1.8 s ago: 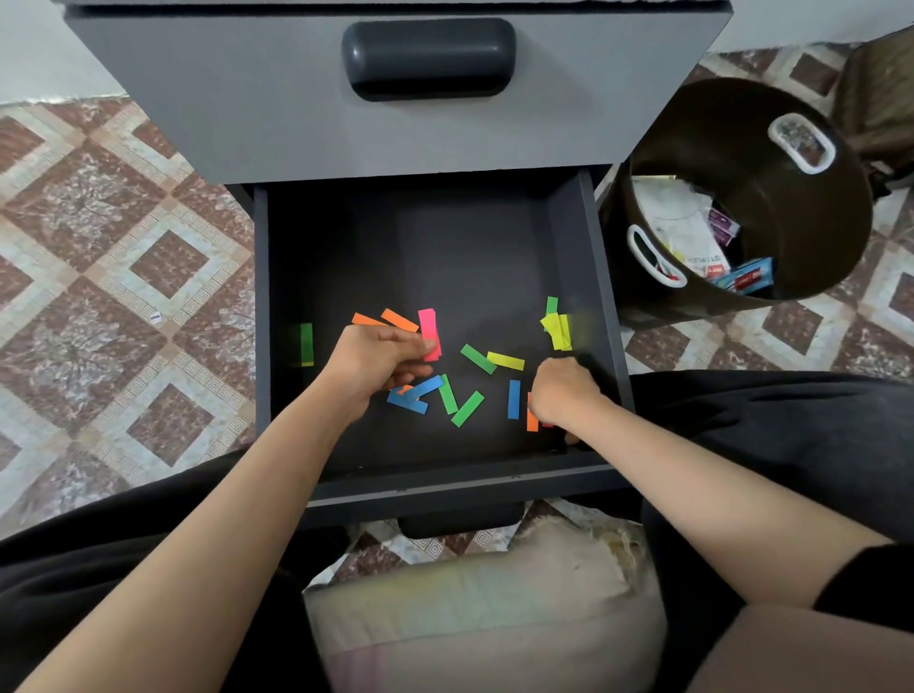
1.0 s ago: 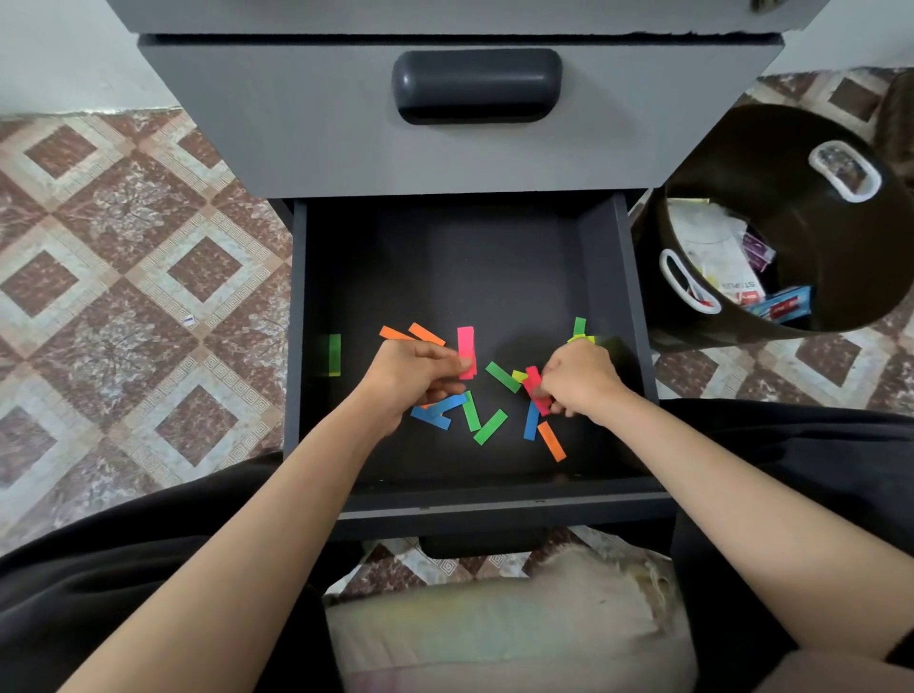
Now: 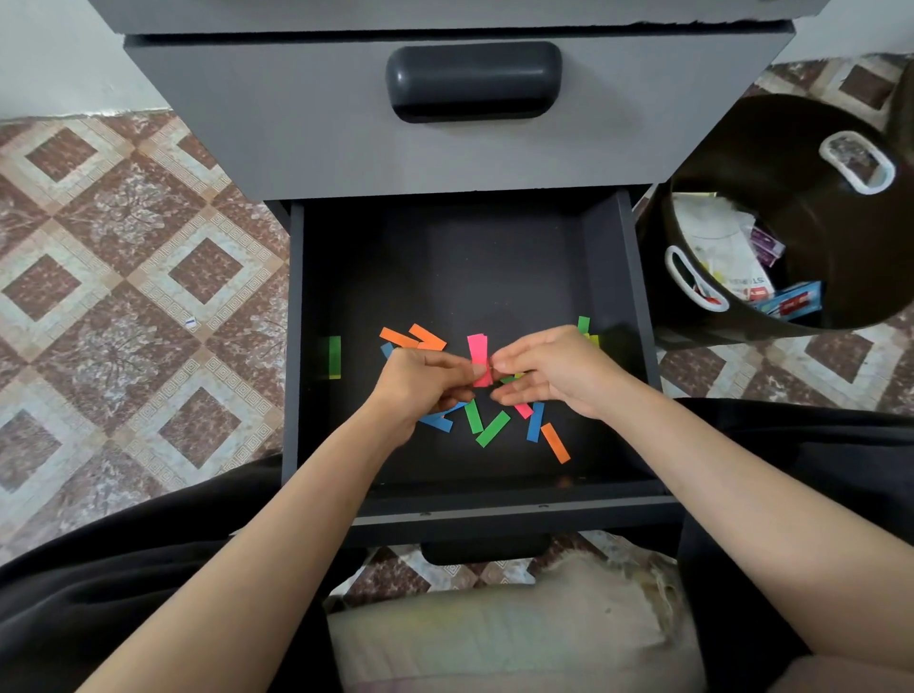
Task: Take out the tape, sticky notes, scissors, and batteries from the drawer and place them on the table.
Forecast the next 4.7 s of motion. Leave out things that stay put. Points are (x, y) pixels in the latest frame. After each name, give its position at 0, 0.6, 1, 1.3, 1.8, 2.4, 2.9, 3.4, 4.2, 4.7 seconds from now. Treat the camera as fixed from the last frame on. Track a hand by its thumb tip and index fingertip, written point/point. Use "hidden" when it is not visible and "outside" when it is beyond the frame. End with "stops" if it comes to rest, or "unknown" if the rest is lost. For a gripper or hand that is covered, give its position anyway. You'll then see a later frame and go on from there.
stack of pink sticky note strips: (480, 359) (467, 375) (466, 361) (474, 361) (479, 348) (467, 366) (468, 368) (462, 369) (463, 372) (498, 333)
pink sticky note strip: (523, 409) (506, 406) (482, 360) hidden hidden hidden hidden hidden hidden hidden
left hand: (479, 366)/(480, 371) (469, 380)/(467, 385) (468, 369)/(467, 375) (471, 370)/(471, 376) (463, 363)/(472, 362) (463, 358)/(469, 343) (476, 361)/(464, 355) (460, 359)/(448, 364) (454, 365)/(455, 366) (480, 324)/(483, 301)
right hand: (496, 366)/(490, 361) (513, 407)/(528, 395) (481, 372)/(483, 368) (485, 375)/(482, 371) (477, 361)/(475, 354) (475, 369)/(469, 361) (468, 370)/(471, 367) (481, 384)/(483, 363) (471, 364)/(467, 364) (508, 325)/(490, 315)

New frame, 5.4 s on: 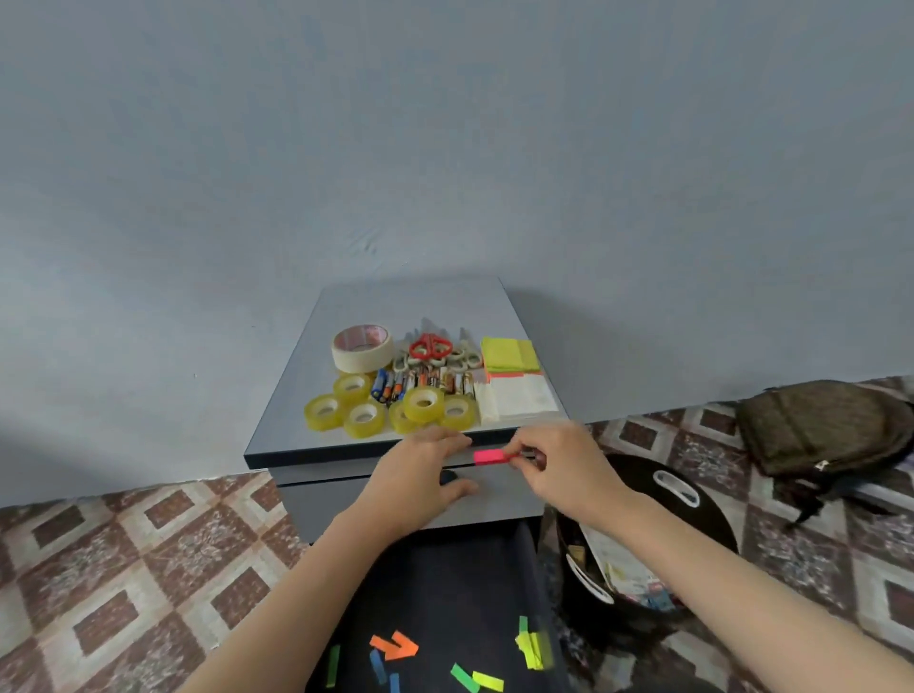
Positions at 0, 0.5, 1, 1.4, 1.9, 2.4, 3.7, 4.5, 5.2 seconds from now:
stack of pink sticky note strips: (491, 456) (506, 373) (503, 375) (500, 374) (502, 373) (505, 380) hidden hidden hidden
stack of green sticky note strips: (333, 664) (333, 664) (333, 664) (333, 664) (333, 664) (333, 664) (333, 664) (374, 686) (410, 628)
left hand: (484, 471)/(476, 423) (451, 467)/(445, 415) (458, 475)/(444, 416) (458, 479)/(445, 417) (448, 479)/(443, 422) (409, 580)/(410, 520) outside/(354, 670) outside/(353, 691) (409, 650)/(413, 653)
right hand: (506, 454)/(498, 452) (527, 366)/(514, 369) (523, 367)/(507, 369) (508, 368)/(507, 367) (496, 371)/(506, 369) (483, 525)/(491, 534) (452, 632)/(444, 642) (446, 637)/(439, 644) (432, 623)/(427, 638)

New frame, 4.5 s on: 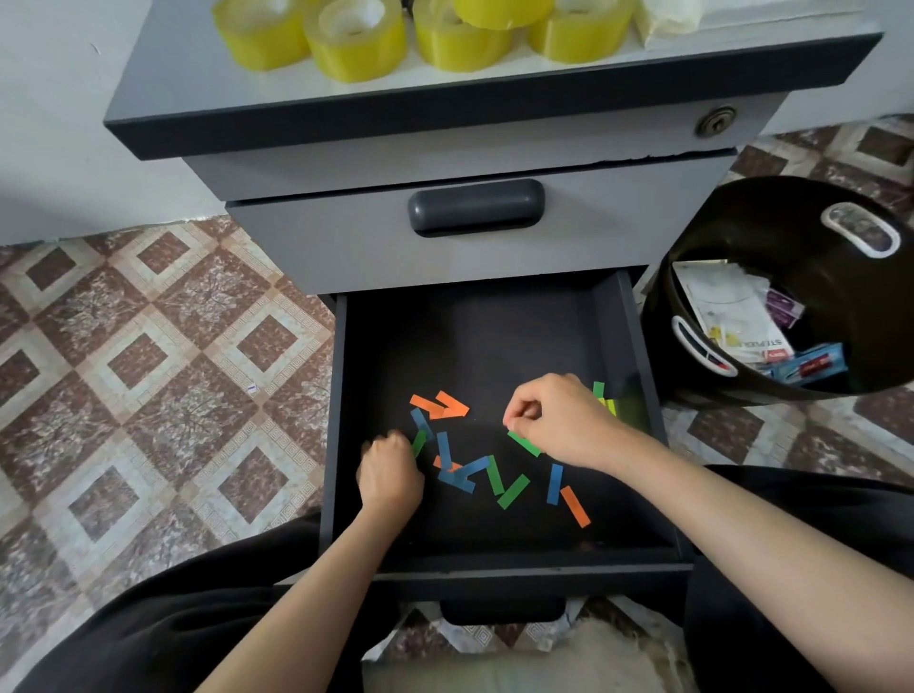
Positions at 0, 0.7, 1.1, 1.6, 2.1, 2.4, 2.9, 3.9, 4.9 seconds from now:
stack of green sticky note strips: (418, 443) (459, 407) (484, 410) (478, 424) (474, 427) (473, 424) (472, 419) (458, 405) (458, 406)
yellow sticky note strip: hidden (465, 431) (490, 437) (501, 433) (547, 445) hidden hidden (552, 431) (552, 431)
green sticky note strip: (524, 443) (524, 443) (524, 443) (524, 443) (524, 443) (517, 435) (475, 422) hidden hidden
left hand: (395, 466)/(395, 449) (464, 432)/(469, 435) (488, 430)/(494, 435) (478, 441)/(479, 420) (469, 429)/(477, 431) (469, 426)/(476, 428) (469, 418)/(472, 422) (457, 407)/(457, 409) (458, 407)/(459, 410)
right hand: (511, 416)/(501, 422) (493, 403)/(486, 417) (490, 424)/(487, 424) (508, 427)/(504, 426) (545, 423)/(548, 407) (517, 438)/(525, 423) (486, 421)/(483, 418) (522, 483)/(510, 480) (483, 473)/(507, 472)

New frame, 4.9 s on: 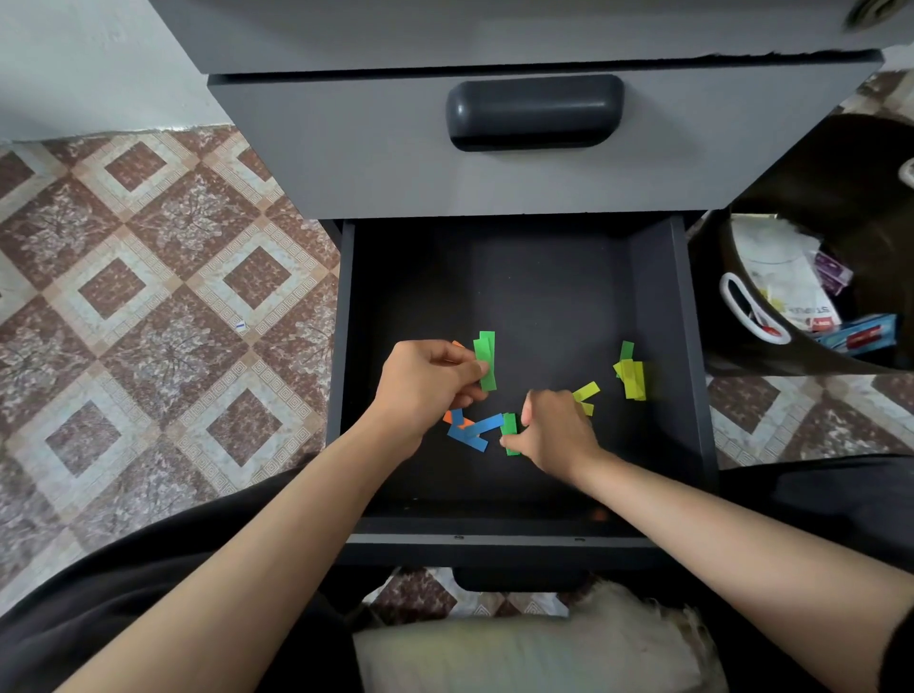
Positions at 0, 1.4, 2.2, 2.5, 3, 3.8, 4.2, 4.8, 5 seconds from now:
green sticky note strip: (510, 433) (487, 363) hidden hidden hidden hidden hidden hidden hidden
green sticky note strip: (627, 350) (627, 350) (624, 348) (623, 347) (560, 350) (532, 392) (490, 355) hidden hidden
left hand: (482, 360)/(484, 364) (479, 365)/(475, 368) (474, 361)/(474, 363) (478, 362)/(478, 365) (476, 364)/(476, 366) (483, 366)/(483, 367) (480, 365)/(482, 366) (483, 367)/(472, 362) (484, 386)/(485, 325)
right hand: (498, 432)/(525, 432) (491, 368)/(493, 363) (562, 370)/(588, 354) (561, 377)/(572, 378) (553, 364)/(578, 340) (546, 390)/(537, 378) (493, 354)/(485, 351) (487, 359)/(472, 347) (485, 369)/(478, 342)

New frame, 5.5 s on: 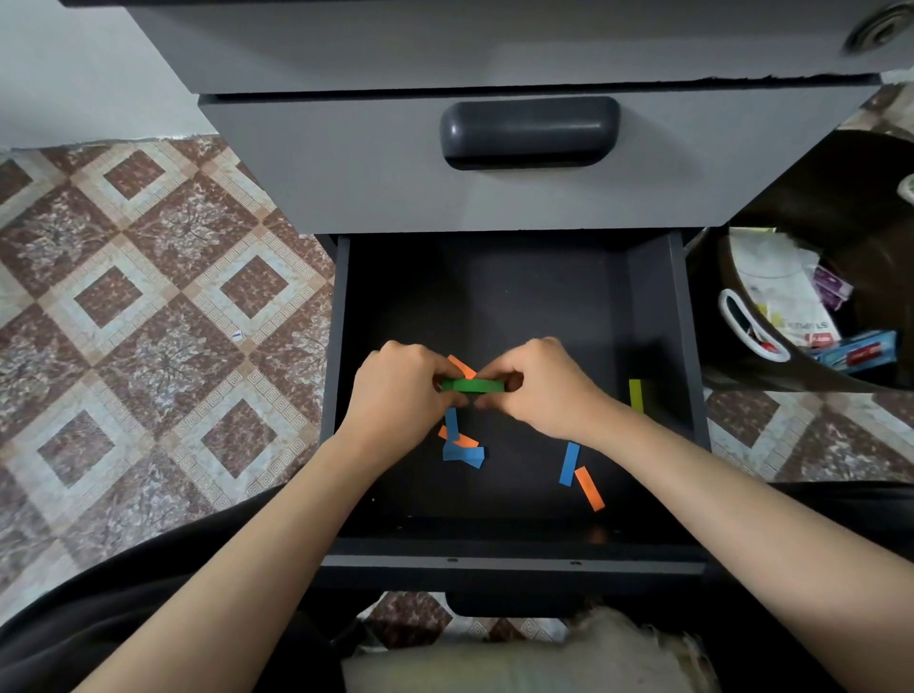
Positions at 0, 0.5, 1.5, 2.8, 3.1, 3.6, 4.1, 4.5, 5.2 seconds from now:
stack of green sticky note strips: (473, 386) (463, 384) (457, 400) outside outside outside outside outside hidden
left hand: (472, 382)/(468, 365) (468, 376)/(460, 359) (469, 402)/(467, 387) (572, 63)/outside (510, 120)/outside (518, 138)/outside (595, 104)/outside (578, 116)/outside (416, 467)/(399, 370)
right hand: (471, 396)/(461, 382) (499, 397)/(494, 378) (472, 391)/(472, 397) outside outside outside outside outside (704, 397)/(704, 402)

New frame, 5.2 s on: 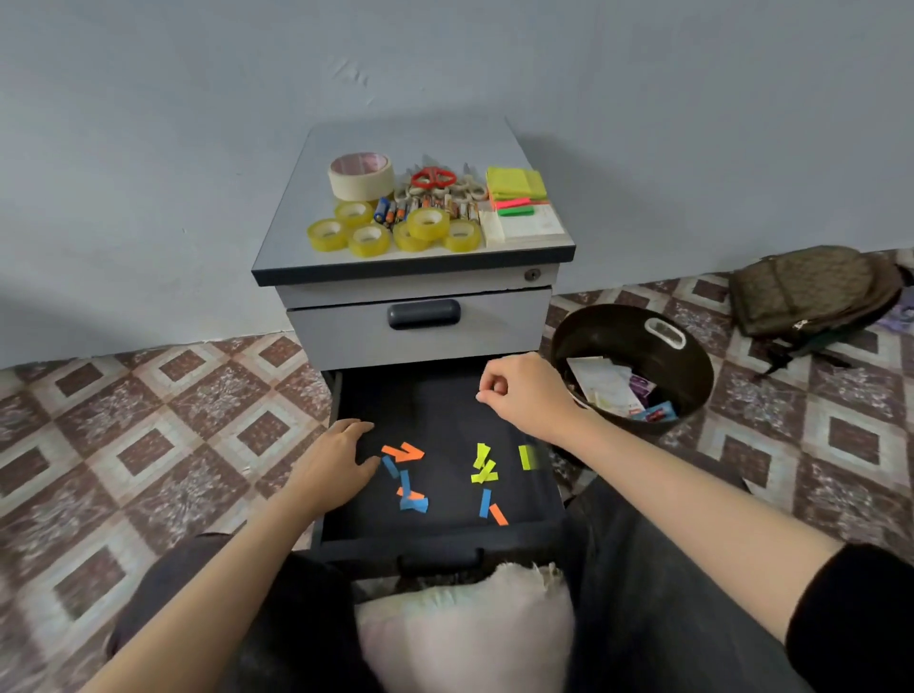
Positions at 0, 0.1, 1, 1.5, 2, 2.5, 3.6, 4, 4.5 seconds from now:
bunch of orange sticky note strips: (404, 453) (404, 453) (407, 453) (409, 461) (417, 452) (418, 440) (429, 439) (432, 438) (438, 436)
left hand: (379, 452)/(371, 413) (379, 465)/(371, 432) (392, 452)/(399, 441) (398, 455)/(399, 451) (412, 452)/(413, 453) (427, 436)/(427, 446) (432, 421)/(426, 443) (433, 415)/(425, 444) (440, 429)/(444, 437)
right hand: (477, 387)/(482, 392) (471, 403)/(475, 410) (464, 424)/(450, 431) (466, 436)/(454, 444) (461, 436)/(452, 442) (441, 418)/(437, 422) (436, 429)/(433, 432) (435, 427)/(430, 433) (444, 430)/(440, 432)

